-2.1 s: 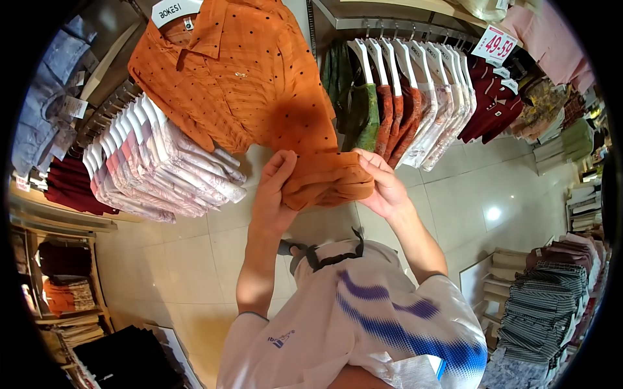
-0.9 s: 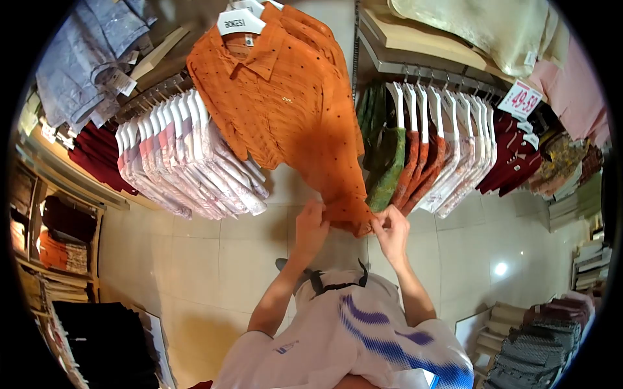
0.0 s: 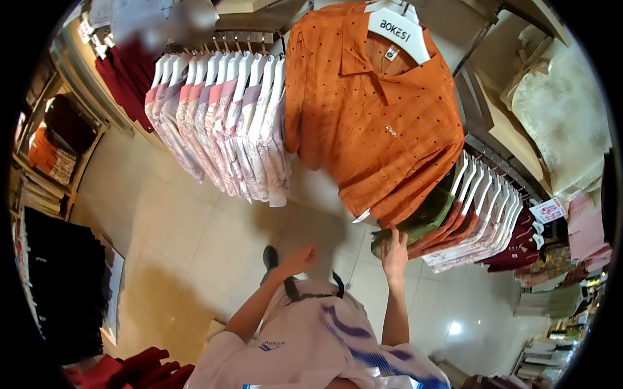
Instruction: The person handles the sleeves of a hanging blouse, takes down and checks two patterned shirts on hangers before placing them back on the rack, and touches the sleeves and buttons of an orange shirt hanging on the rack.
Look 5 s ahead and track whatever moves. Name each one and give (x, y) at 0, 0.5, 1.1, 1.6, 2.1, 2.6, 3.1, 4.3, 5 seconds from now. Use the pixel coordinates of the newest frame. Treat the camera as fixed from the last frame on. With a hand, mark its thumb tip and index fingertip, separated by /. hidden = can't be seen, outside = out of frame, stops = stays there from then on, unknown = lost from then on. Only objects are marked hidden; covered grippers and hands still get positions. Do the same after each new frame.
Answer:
orange polka-dot shirt: (365, 131) (373, 126) (359, 121) (352, 114) (357, 118) (355, 125) stops
left hand: (317, 257)/(313, 254) (275, 224)/(272, 221) (288, 212)/(284, 208) (321, 211)/(320, 203) (327, 211)/(325, 200) (317, 209)/(318, 203) (326, 200)/(327, 200) (322, 198)/(324, 198) (324, 205)/(324, 205)
right hand: (390, 239)/(395, 230) (325, 167)/(331, 160) (317, 174)/(316, 177) (345, 196)/(345, 195) (335, 212)/(342, 200) (344, 202)/(346, 192) (332, 209)/(343, 193) (340, 201)/(342, 196) (335, 207)/(337, 199)

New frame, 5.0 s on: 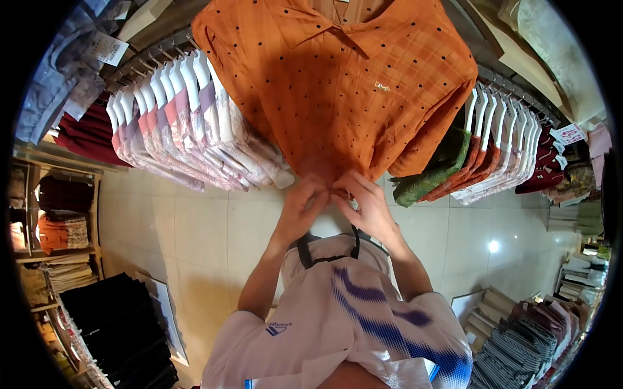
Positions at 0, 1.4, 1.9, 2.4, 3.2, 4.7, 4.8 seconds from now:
left hand: (327, 197)/(327, 197) (319, 182)/(326, 184) (301, 181)/(305, 187) (306, 204)/(308, 210) (326, 183)/(328, 171) (334, 180)/(329, 183) (331, 172)/(328, 178)
right hand: (339, 198)/(339, 188) (346, 185)/(347, 180) (339, 185)/(343, 170) (327, 180)/(330, 169) (342, 179)/(340, 169) (340, 187)/(346, 183) (342, 184)/(347, 180)

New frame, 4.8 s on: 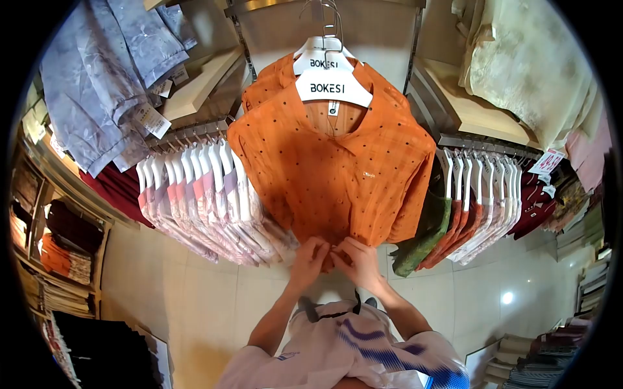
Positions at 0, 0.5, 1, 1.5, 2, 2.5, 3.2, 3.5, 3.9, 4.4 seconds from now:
left hand: (328, 245)/(327, 250) (325, 250)/(325, 255) (308, 242)/(312, 244) (320, 250)/(321, 259) (316, 250)/(305, 244) (337, 259)/(331, 245) (318, 260)/(315, 258) (320, 260)/(318, 259) (321, 256)/(321, 259) (319, 251)/(320, 253)
right hand: (336, 254)/(340, 251) (333, 260)/(336, 259) (347, 250)/(350, 251) (339, 242)/(338, 228) (339, 247)/(337, 230) (344, 249)/(338, 234) (331, 258)/(333, 248) (331, 259)/(333, 253) (334, 251)/(334, 246) (329, 255)/(332, 247)

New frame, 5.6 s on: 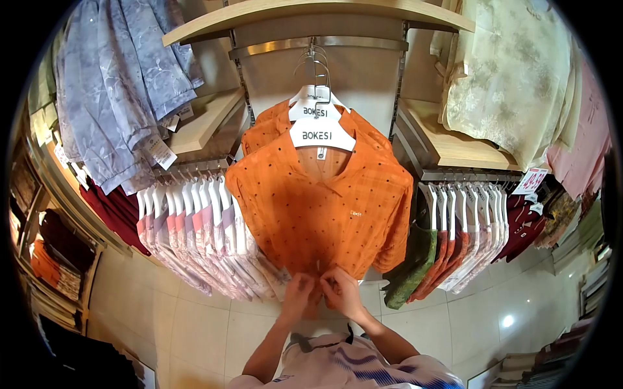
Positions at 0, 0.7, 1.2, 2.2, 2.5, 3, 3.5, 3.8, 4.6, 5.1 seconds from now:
left hand: (313, 279)/(313, 281) (312, 280)/(314, 285) (316, 283)/(316, 288) (309, 299)/(306, 305) (302, 298)/(302, 300) (313, 273)/(308, 266) (307, 264)/(304, 261) (311, 265)/(305, 257) (302, 265)/(305, 263) (308, 266)/(309, 266)
right hand: (326, 278)/(327, 275) (324, 283)/(326, 279) (324, 283)/(326, 281) (322, 270)/(327, 251) (325, 261)/(323, 252) (322, 265)/(324, 258) (323, 265)/(319, 256) stops

